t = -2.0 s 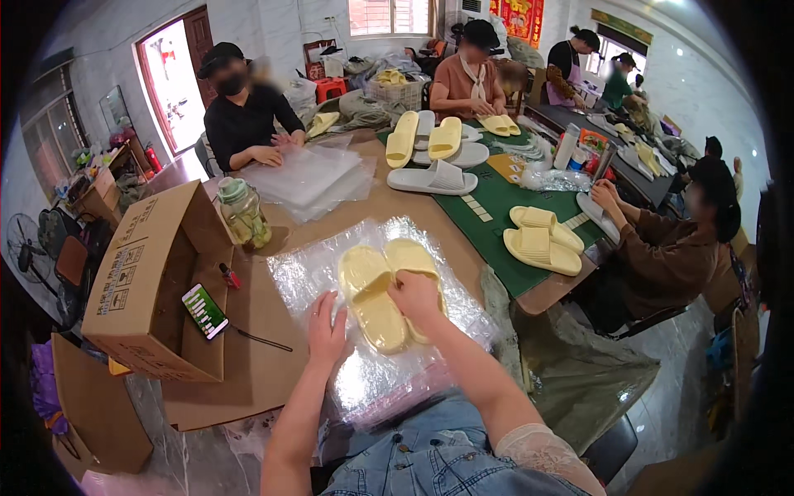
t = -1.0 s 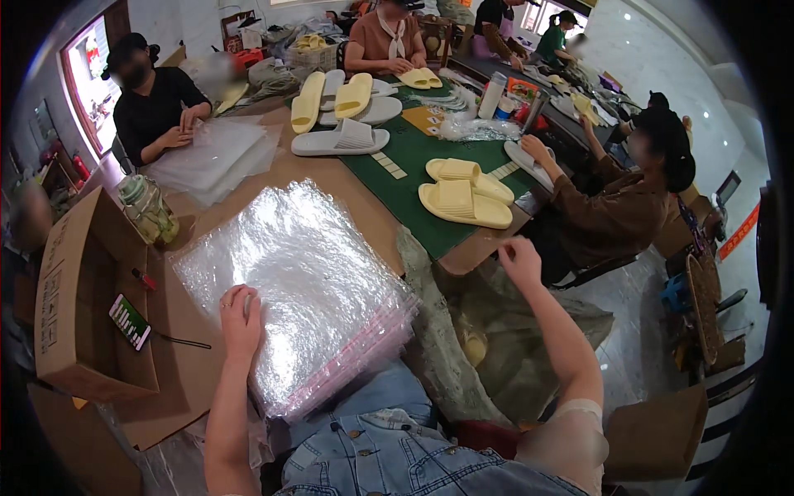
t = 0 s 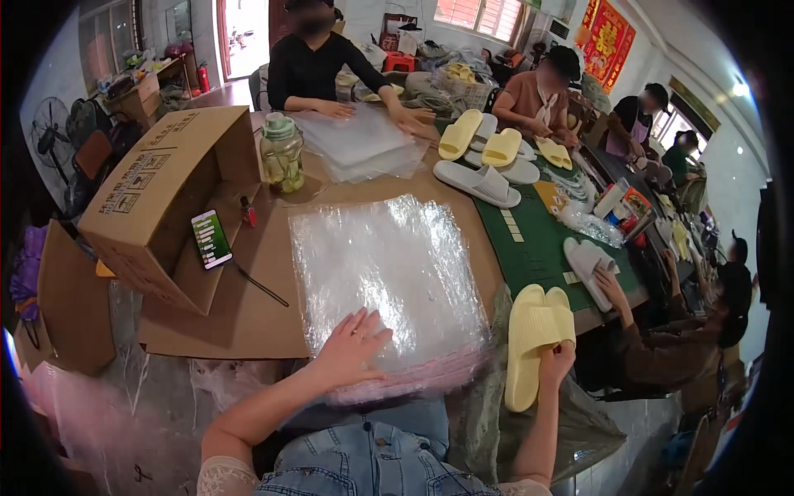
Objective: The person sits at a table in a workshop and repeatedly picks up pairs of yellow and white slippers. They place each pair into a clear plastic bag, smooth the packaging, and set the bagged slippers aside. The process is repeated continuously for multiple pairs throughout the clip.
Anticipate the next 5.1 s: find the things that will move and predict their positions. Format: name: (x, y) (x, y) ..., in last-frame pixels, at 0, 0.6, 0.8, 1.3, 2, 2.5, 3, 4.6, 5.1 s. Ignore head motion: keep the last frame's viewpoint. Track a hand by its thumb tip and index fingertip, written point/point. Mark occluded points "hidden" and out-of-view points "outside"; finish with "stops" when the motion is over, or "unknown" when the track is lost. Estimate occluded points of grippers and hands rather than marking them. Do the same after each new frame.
pair of yellow slippers: (538, 340) (440, 379) (438, 369) (429, 345) (440, 348) (437, 353) (408, 336) (402, 292) (399, 293)
left hand: (385, 369)/(387, 331) (380, 311)/(389, 295) (393, 326)/(404, 308) (382, 311)/(376, 277) (384, 315)/(385, 304) (399, 318)/(398, 312) (411, 344)/(417, 342) (349, 297)/(347, 267) (348, 297)/(347, 266)
right hand: (548, 336)/(553, 345) (447, 380)/(451, 370) (439, 364)/(448, 359) (429, 341)/(441, 340) (435, 345)/(448, 345) (430, 356)/(441, 352) (410, 340)/(420, 334) (393, 285)/(406, 286) (393, 289)/(407, 288)

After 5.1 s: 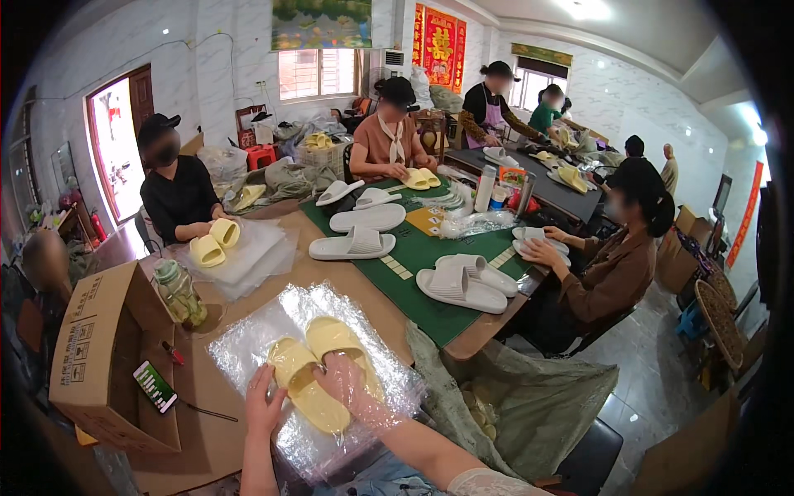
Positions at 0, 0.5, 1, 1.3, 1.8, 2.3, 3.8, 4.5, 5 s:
pair of yellow slippers: (323, 372) (326, 372) (326, 373) (325, 373) (324, 371) (483, 409) stops
clear plastic bag: (318, 378) (319, 378) (318, 379) (318, 380) (318, 377) (333, 377) (495, 410) hidden hidden
pair of white slippers: (466, 284) (466, 284) (466, 284) (466, 284) (466, 284) (466, 284) (466, 284) (443, 295) (448, 334)
right hand: (315, 370)/(327, 364) (316, 367)/(328, 364) (315, 367)/(327, 364) (314, 366)/(328, 366) (314, 376)/(325, 361) (353, 413)/(355, 411) (521, 355)/(524, 354) (444, 294)/(455, 286) (452, 325)/(462, 327)

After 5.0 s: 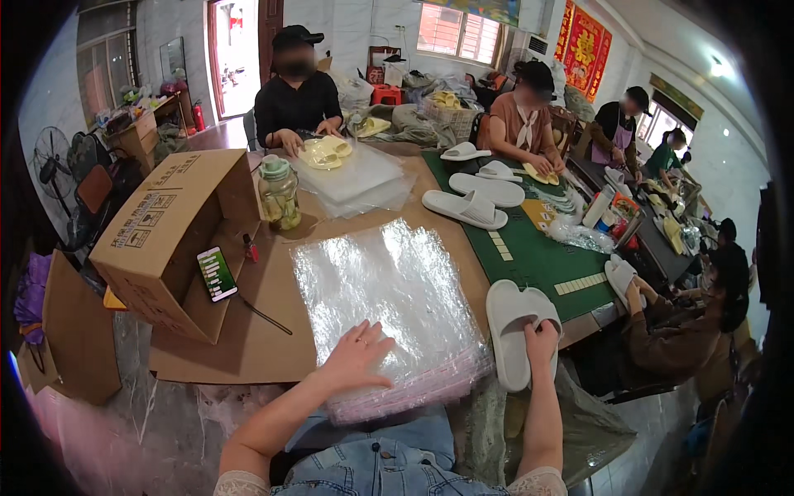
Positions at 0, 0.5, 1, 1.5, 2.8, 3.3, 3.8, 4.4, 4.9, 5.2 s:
pair of white slippers: (524, 330) (469, 392) (414, 373) (390, 313) stops
left hand: (389, 380)/(389, 336) (383, 346)/(393, 330) (403, 370)/(424, 352) (379, 387)/(400, 375) (358, 315)/(348, 284) stops
right hand: (529, 323)/(535, 329) (487, 388)/(486, 371) (415, 371)/(423, 365) (387, 314)/(398, 315) (383, 306)/(400, 308) stops

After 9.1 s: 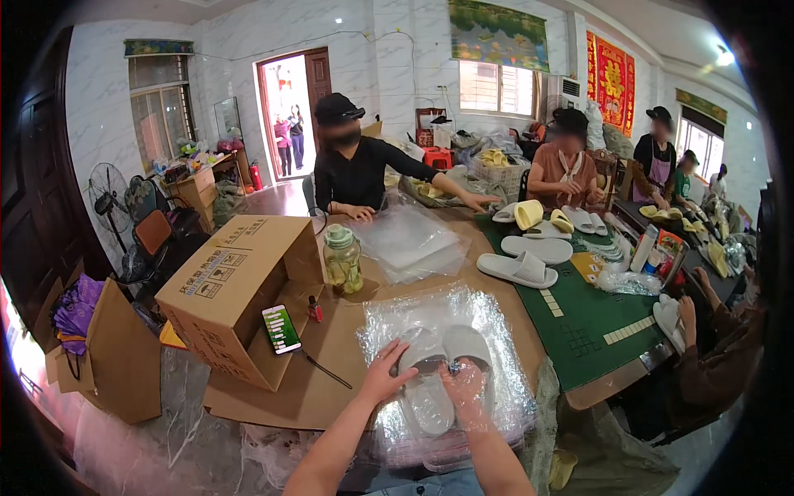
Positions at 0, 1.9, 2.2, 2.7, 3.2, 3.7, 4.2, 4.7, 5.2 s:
pair of white slippers: (443, 374) (444, 378) (444, 378) (444, 374) (481, 427) (592, 479) hidden hidden hidden
clear plastic bag: (443, 374) hidden (440, 378) (444, 373) (480, 427) (591, 482) hidden hidden hidden
pair of white slippers: (670, 321) (670, 321) (670, 321) (670, 321) (670, 321) (670, 321) (592, 343) (582, 390) (532, 412)
right hand: (439, 366)/(456, 369) (442, 476)/(432, 460) (457, 372)/(468, 370) (441, 368)/(454, 370) (496, 429)/(507, 429) (609, 455)/(615, 459) (593, 343)/(602, 332) (594, 389)/(602, 390) (558, 424)/(557, 407)

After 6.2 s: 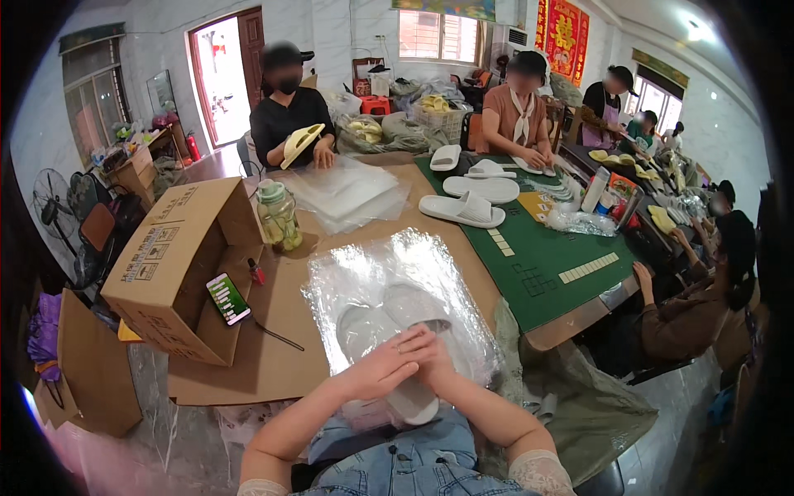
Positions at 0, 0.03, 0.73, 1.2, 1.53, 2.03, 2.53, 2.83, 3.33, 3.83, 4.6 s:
pair of white slippers: (397, 347) (397, 344) (397, 325) stops
left hand: (416, 367)/(436, 350) (417, 370)/(437, 353) (371, 333)/(362, 301) (369, 335)/(359, 304) unknown
right hand: (404, 352)/(404, 343) (403, 346)/(404, 337) (396, 333)/(403, 316) stops

